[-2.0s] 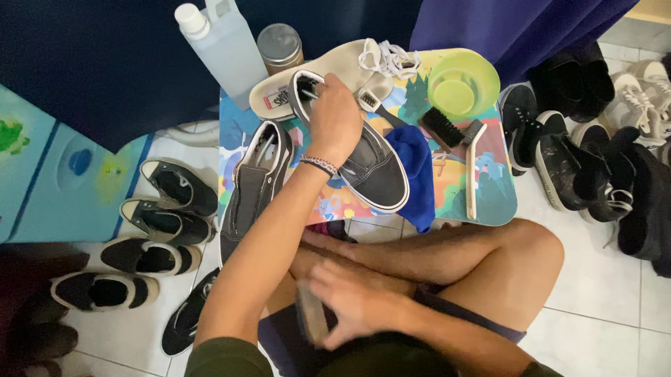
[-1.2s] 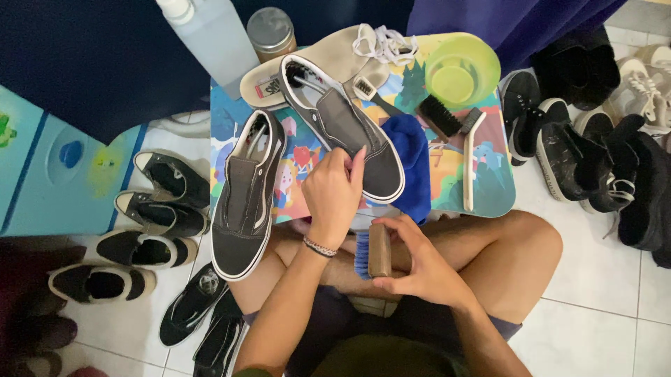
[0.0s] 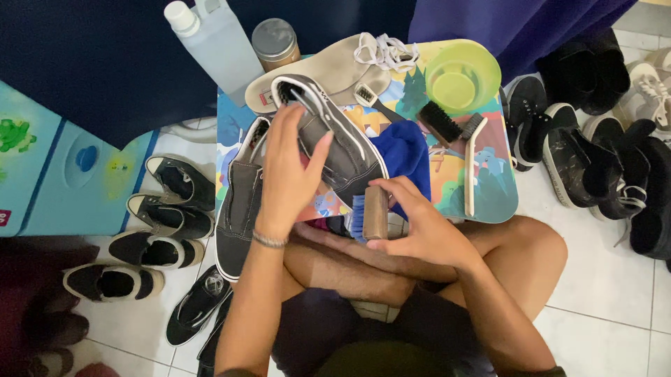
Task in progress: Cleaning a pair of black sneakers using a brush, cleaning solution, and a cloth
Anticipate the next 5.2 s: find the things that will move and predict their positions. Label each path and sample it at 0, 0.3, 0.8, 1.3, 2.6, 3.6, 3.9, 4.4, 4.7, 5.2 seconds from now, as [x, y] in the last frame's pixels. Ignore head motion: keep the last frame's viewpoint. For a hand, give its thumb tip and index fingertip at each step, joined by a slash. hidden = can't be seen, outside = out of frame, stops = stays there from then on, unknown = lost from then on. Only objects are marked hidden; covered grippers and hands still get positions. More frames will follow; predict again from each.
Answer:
black sneaker with white stripe: [333, 145] [331, 146] [319, 172] [321, 172] [319, 170] [322, 169] [323, 172] [321, 171] stops
wooden brush with blue bristles: [370, 215] [382, 194] [331, 252] [337, 277] [334, 219] [343, 284] [385, 89] [378, 92] [343, 263] [341, 211]
left hand: [327, 136]/[305, 117] [328, 125]/[316, 134] [332, 135]/[315, 151] [322, 132]/[331, 132] [323, 130]/[318, 150] [322, 129]/[331, 134] [323, 129]/[319, 150] stops
right hand: [370, 255]/[369, 184] [371, 227]/[391, 168] [346, 274]/[329, 211] [347, 290]/[330, 256] [349, 247]/[341, 201] [363, 302]/[326, 234] [363, 133]/[394, 60] [366, 136]/[390, 88] [359, 284]/[332, 222] [348, 251]/[339, 184]

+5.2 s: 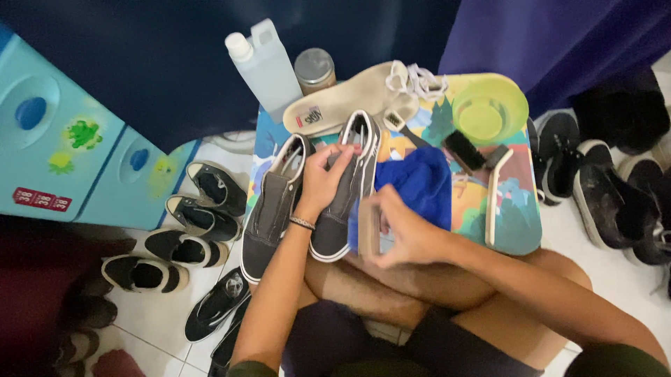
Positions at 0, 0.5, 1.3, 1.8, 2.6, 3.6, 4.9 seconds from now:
black sneaker with white stripe: [345, 188] [344, 191] [343, 194] [339, 196] [366, 194] [359, 202] [356, 203]
wooden brush with blue bristles: [364, 229] [374, 186] [377, 276] [374, 309] [435, 335] [417, 189] [434, 166]
left hand: [356, 150]/[348, 169] [355, 152]/[349, 169] [352, 152]/[349, 169] [350, 154]/[347, 166] [365, 132]/[344, 156] [352, 211]/[352, 229] [339, 203]/[349, 197]
right hand: [367, 268]/[365, 204] [376, 226]/[386, 178] [390, 296]/[365, 237] [397, 327]/[356, 269] [473, 357]/[409, 303] [400, 218]/[429, 158] [394, 193]/[440, 153]

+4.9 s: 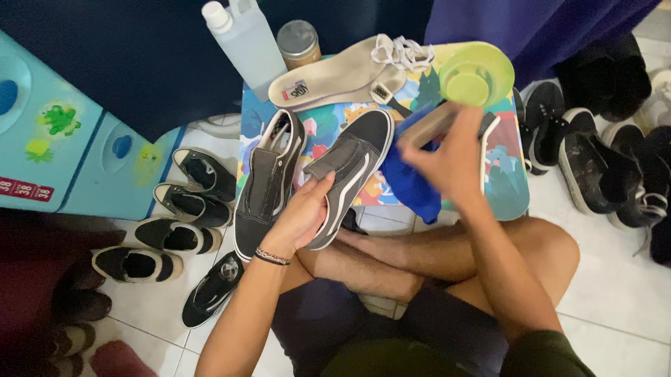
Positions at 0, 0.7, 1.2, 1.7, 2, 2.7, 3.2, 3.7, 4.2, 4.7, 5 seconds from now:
wooden brush with blue bristles: [425, 128] [340, 219] [357, 179] [379, 154] [371, 167] [393, 115] [408, 111] [412, 108] [403, 108] [387, 139] [340, 231]
right hand: [386, 159]/[430, 115] [347, 249]/[359, 198] [354, 220]/[378, 164] [369, 186]/[400, 133] [366, 201]/[382, 147] [376, 146]/[408, 99] [384, 149]/[417, 95] [387, 146]/[421, 102] [379, 153]/[412, 102] [371, 173]/[401, 125] [338, 263]/[335, 197]

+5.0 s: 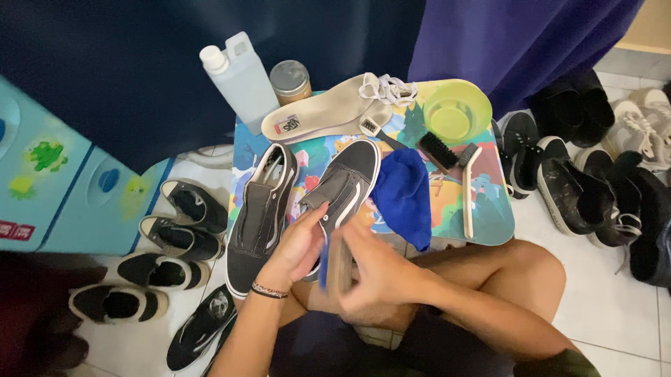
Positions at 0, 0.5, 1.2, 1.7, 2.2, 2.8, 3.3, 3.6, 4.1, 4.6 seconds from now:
black sneaker with white stripe: [340, 196] [336, 194] [336, 194] [333, 192] [335, 194] [331, 200] [330, 198] [322, 199] [320, 200] [326, 208]
wooden brush with blue bristles: [335, 263] [333, 249] [347, 232] [339, 231] [343, 248] [357, 174] [354, 165] [328, 218] [332, 213] [355, 169]
left hand: [325, 202]/[333, 200] [325, 203]/[334, 204] [325, 203]/[333, 206] [322, 202]/[331, 204] [326, 204]/[334, 206] [308, 190]/[342, 188] [302, 190]/[340, 188] [290, 190]/[345, 191] [288, 191]/[347, 195] [289, 190]/[344, 188]
right hand: [334, 295]/[329, 228] [338, 281]/[345, 222] [357, 256]/[349, 207] [353, 255]/[340, 202] [359, 269]/[340, 216] [354, 210]/[359, 157] [349, 199]/[357, 149] [329, 246]/[324, 192] [336, 236]/[332, 188] [350, 205]/[357, 150]

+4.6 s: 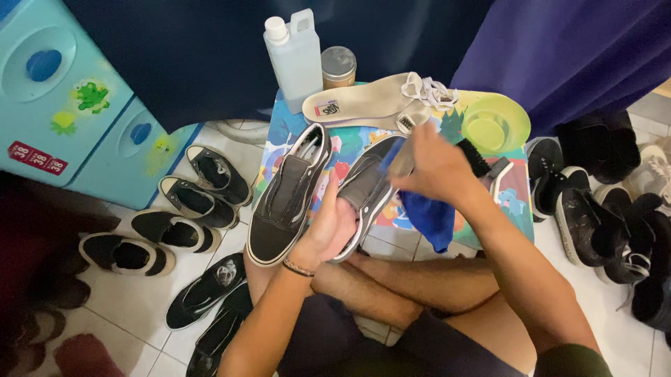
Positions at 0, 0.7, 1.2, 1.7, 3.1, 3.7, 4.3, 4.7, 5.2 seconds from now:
black sneaker with white stripe: [365, 191] [372, 175] [368, 186] [364, 196] [365, 201] [382, 204] [394, 207] [384, 192] [366, 176]
wooden brush with blue bristles: [398, 158] [360, 221] [390, 191] [419, 155] [421, 223] [427, 268] [432, 272] [432, 258] [414, 175]
left hand: [335, 166]/[383, 175] [329, 169]/[379, 182] [334, 168]/[375, 175] [376, 214]/[386, 238] [377, 234]/[384, 237] [391, 269]/[396, 242] [396, 283]/[400, 245] [374, 227]/[382, 230] [339, 176]/[356, 170]
right hand: [387, 192]/[403, 140] [355, 247]/[361, 188] [377, 225]/[383, 174] [397, 187]/[428, 137] [412, 248]/[396, 179] [420, 305]/[397, 237] [418, 306]/[404, 245] [419, 290]/[421, 216] [402, 198]/[425, 156]

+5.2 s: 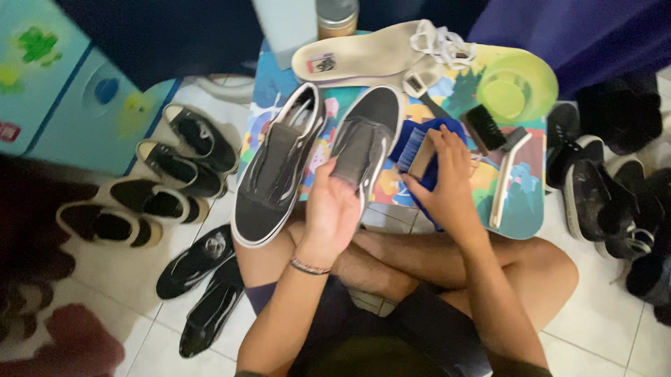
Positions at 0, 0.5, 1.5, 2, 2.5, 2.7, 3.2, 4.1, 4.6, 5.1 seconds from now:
black sneaker with white stripe: [364, 152] [357, 156] [355, 163] stops
black sneaker with white stripe: [278, 164] [278, 164] [286, 146] [282, 145] [294, 142] [306, 139] [351, 150] stops
wooden brush with brown bristles: hidden hidden hidden [397, 208] [394, 201] [401, 207] [470, 229] [452, 229] [445, 229] [456, 176]
blue cloth: [432, 168] [432, 168] [432, 168] [432, 168] [432, 168] [432, 168] [432, 168] [432, 168] [432, 168] [428, 154]
left hand: [333, 155]/[352, 148] [348, 186]/[344, 175] [281, 161]/[277, 164] [264, 151]/[264, 160] [290, 162]/[287, 167] [305, 171]/[299, 171] [418, 229]/[417, 207] [431, 152]/[429, 136] [401, 36]/[400, 28] [432, 219]/[427, 176]
right hand: [403, 180]/[433, 134] [547, 224]/[520, 200] [547, 227]/[522, 209] [406, 208]/[383, 198] [411, 194]/[375, 193] [420, 202]/[379, 209] [493, 220]/[445, 216] [457, 226]/[455, 214] [454, 231]/[446, 216] [464, 174]/[470, 151]

